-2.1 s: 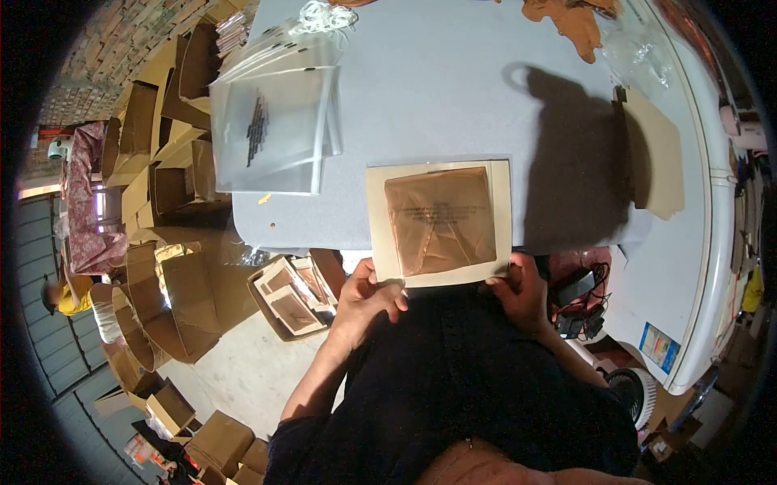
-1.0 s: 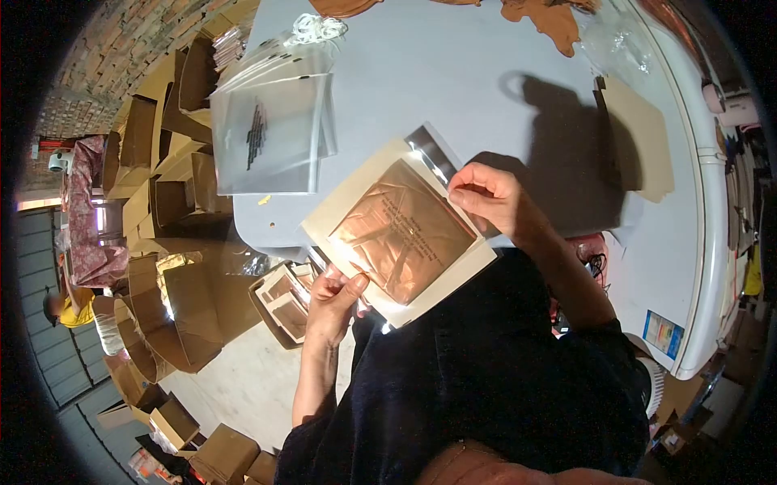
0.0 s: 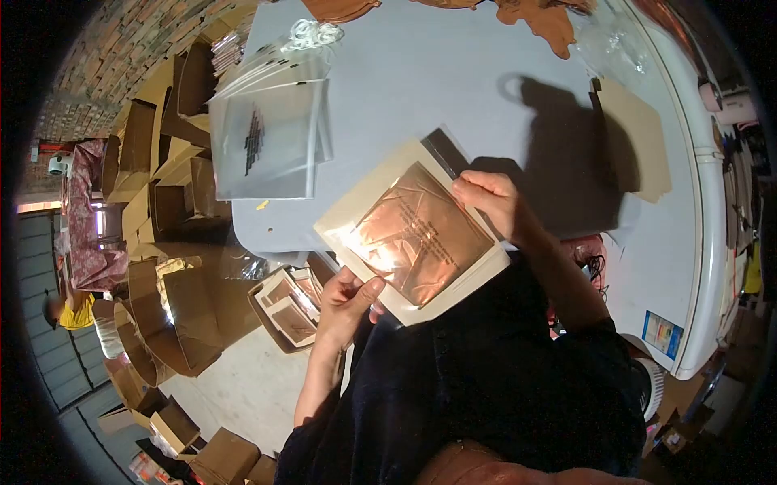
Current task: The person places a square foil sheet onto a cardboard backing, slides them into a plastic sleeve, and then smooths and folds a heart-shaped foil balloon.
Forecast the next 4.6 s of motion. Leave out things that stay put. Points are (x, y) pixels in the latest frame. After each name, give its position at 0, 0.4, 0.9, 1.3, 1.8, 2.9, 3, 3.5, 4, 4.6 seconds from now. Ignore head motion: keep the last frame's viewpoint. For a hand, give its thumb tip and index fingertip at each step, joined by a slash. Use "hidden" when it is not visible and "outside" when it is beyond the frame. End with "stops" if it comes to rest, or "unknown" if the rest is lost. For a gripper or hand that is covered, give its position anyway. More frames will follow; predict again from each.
clear sleeve with square copper foil on cardboard: (412, 233) (422, 237) (445, 215) (448, 221) (452, 211) (445, 201) (445, 201) (443, 199) (443, 196) (446, 193)
left hand: (380, 280)/(378, 265) (390, 282)/(390, 268) (439, 276)/(442, 259) (354, 257)/(359, 253) (405, 273)/(402, 266) (407, 265)/(405, 253) (407, 265)/(406, 254) (406, 261)/(406, 250) (415, 256)/(409, 243) (407, 249)/(409, 242)
right hand: (457, 182)/(453, 205) (443, 169)/(449, 173) (478, 126)/(473, 114) (514, 285)/(516, 269) (507, 266)/(507, 251) (487, 233)/(469, 214) (480, 236)/(465, 213) (447, 257)/(444, 224) (447, 248)/(443, 220) (436, 242)/(439, 218)

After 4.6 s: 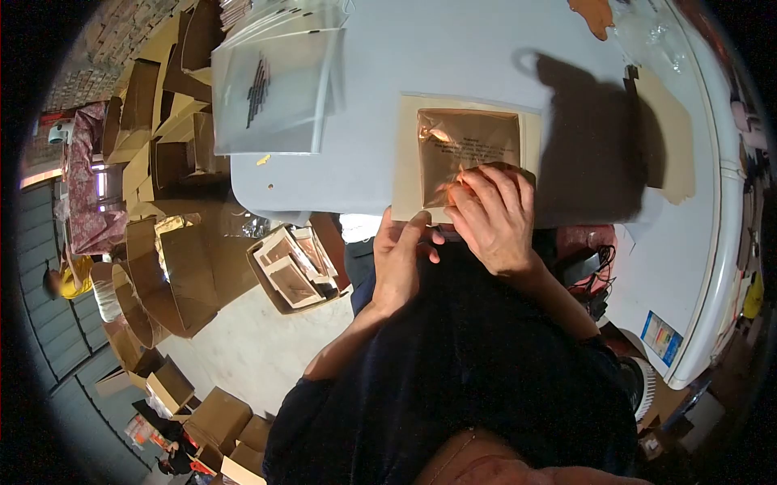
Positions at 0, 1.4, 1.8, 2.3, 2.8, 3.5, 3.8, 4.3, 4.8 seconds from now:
clear sleeve with square copper foil on cardboard: (469, 159) (461, 164) (460, 167) (457, 170) (453, 172) (451, 145) (444, 104) stops
left hand: (421, 216)/(422, 208) (400, 234)/(402, 216) (407, 231)/(413, 222) (409, 238)/(411, 226) (409, 239)/(407, 221) (402, 204)/(386, 176) (390, 165)/(359, 125) (482, 162)/(502, 122) (482, 166)/(499, 128)
right hand: (453, 211)/(459, 186) (534, 244)/(537, 228) (529, 231)/(522, 225) (522, 234)/(519, 225) (521, 232)/(519, 225) (525, 200)/(523, 203) (525, 174)/(538, 150) (487, 210)/(494, 183) (535, 197)/(530, 175)

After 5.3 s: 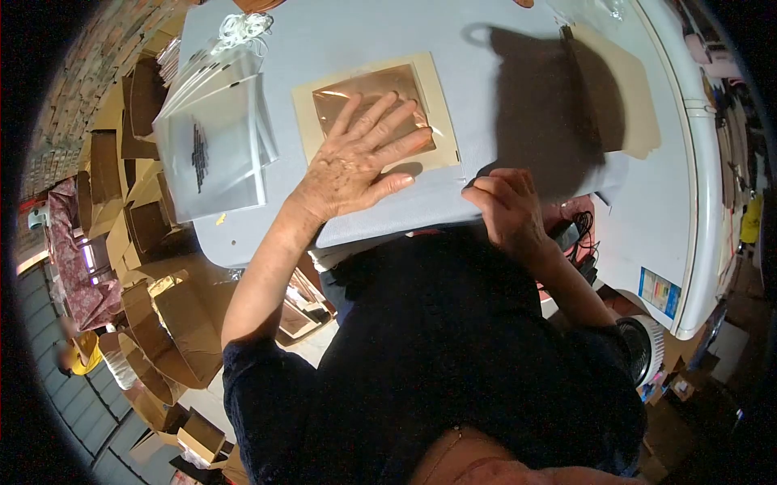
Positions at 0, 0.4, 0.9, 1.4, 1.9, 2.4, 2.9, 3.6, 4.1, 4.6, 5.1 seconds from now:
clear sleeve with square copper foil on cardboard: (375, 118) (375, 118) (375, 118) (375, 118) (375, 118) (387, 154) (385, 156) (375, 155) (353, 173) (372, 213) (296, 287)
thin clear adhesive liner strip: hidden (409, 186) (411, 209) (484, 343) hidden hidden hidden hidden hidden hidden hidden
right hand: (483, 201)/(473, 191) (471, 183)/(471, 178) (451, 266)/(452, 263) (497, 329)/(485, 296) (484, 238)/(472, 218) (471, 207)/(472, 205) (466, 199)/(466, 195) (461, 190)/(461, 174) (452, 175)/(447, 170) (413, 254)/(433, 274) (427, 242)/(425, 250)

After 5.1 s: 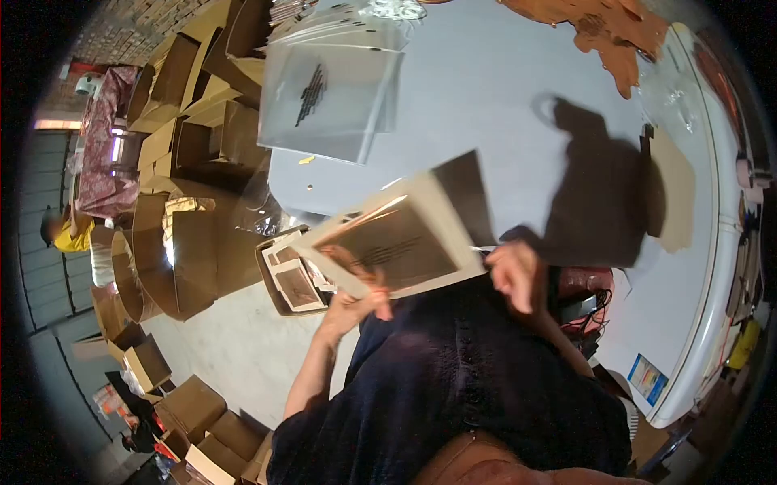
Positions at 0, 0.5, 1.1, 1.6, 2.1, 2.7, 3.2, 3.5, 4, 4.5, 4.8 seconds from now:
clear sleeve with square copper foil on cardboard: (388, 246) (282, 282) (291, 276) stops
left hand: (380, 295)/(386, 297) (283, 302)/(297, 307) (278, 263)/(283, 262) (275, 37)/(275, 31) (519, 17)/outside (525, 4)/outside (519, 2)/outside outside outside unknown
right hand: (498, 257)/(492, 264) (538, 203)/(516, 218) (547, 23)/(550, 18) (545, 12)/(544, 9) (550, 20)/(548, 14) (545, 15)/(545, 8) outside/(548, 0) outside (517, 3)/outside outside outside

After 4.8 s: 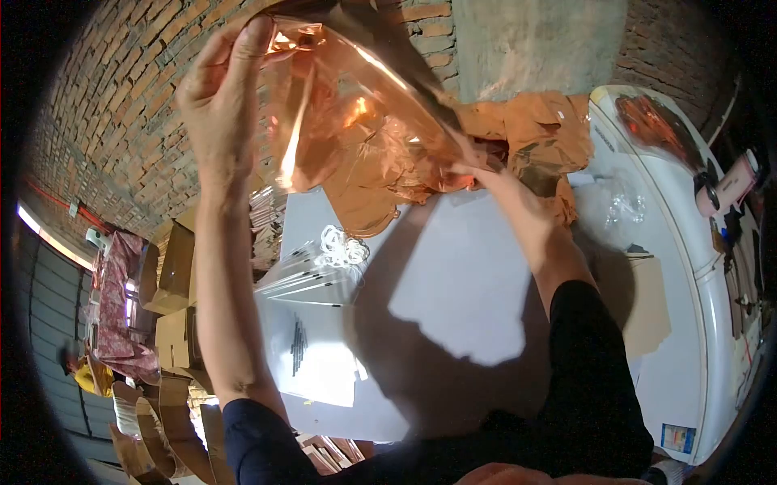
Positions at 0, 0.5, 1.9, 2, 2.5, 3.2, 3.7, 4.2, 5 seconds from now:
A-shaped copper foil balloon: (354, 97) (383, 244) (460, 316) stops
copper foil balloon with rounded ends: (354, 192) (354, 192) (354, 192) (354, 192) (354, 192) (354, 192) (341, 175) (343, 178) (343, 181)
left hand: (261, 29)/(273, 14) (352, 318)/(355, 310) (463, 424)/(457, 387) (446, 426)/(448, 407) (208, 382)/(196, 368) (353, 234)/(350, 215) (381, 236)/(371, 214) (375, 230)/(365, 204) (369, 230)/(360, 208)
right hand: (442, 161)/(441, 152) (449, 144)/(462, 155) (446, 409)/(435, 413) (425, 403)/(414, 409) (411, 227)/(413, 222) (389, 184)/(386, 180) (336, 100)/(348, 95) (374, 191)/(372, 186) (377, 207)/(381, 206)

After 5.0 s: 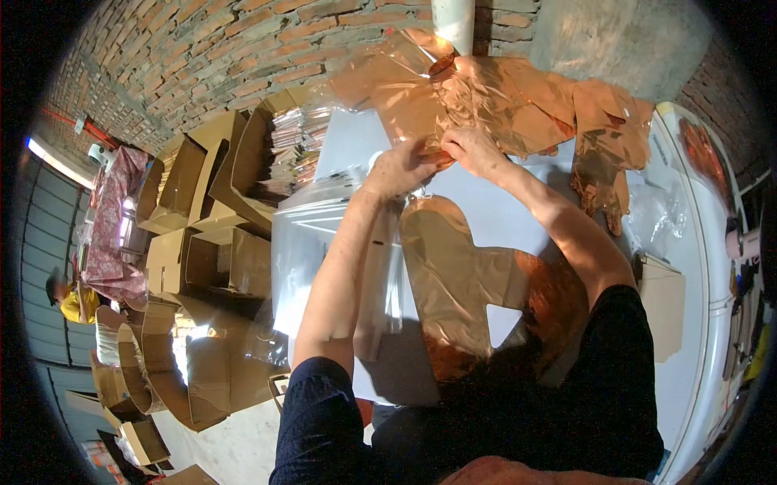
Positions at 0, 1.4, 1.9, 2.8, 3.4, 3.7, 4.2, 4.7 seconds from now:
copper foil balloon with rounded ends: (412, 107) (411, 106) (411, 106) (410, 105) (408, 105) (409, 104) (408, 100) (409, 82)
left hand: (436, 165)/(427, 140) (420, 143)/(410, 142) (418, 142)/(407, 141) (418, 141)/(408, 142) (418, 140)/(409, 141) (415, 138)/(408, 140) (411, 135)/(406, 139) (406, 77)/(402, 76)
right hand: (445, 144)/(447, 144) (448, 156)/(447, 147) (445, 143)/(446, 141) (434, 126)/(435, 128) (436, 127)/(430, 120) (440, 136)/(434, 118) (435, 151)/(437, 148) (433, 135)/(426, 121)

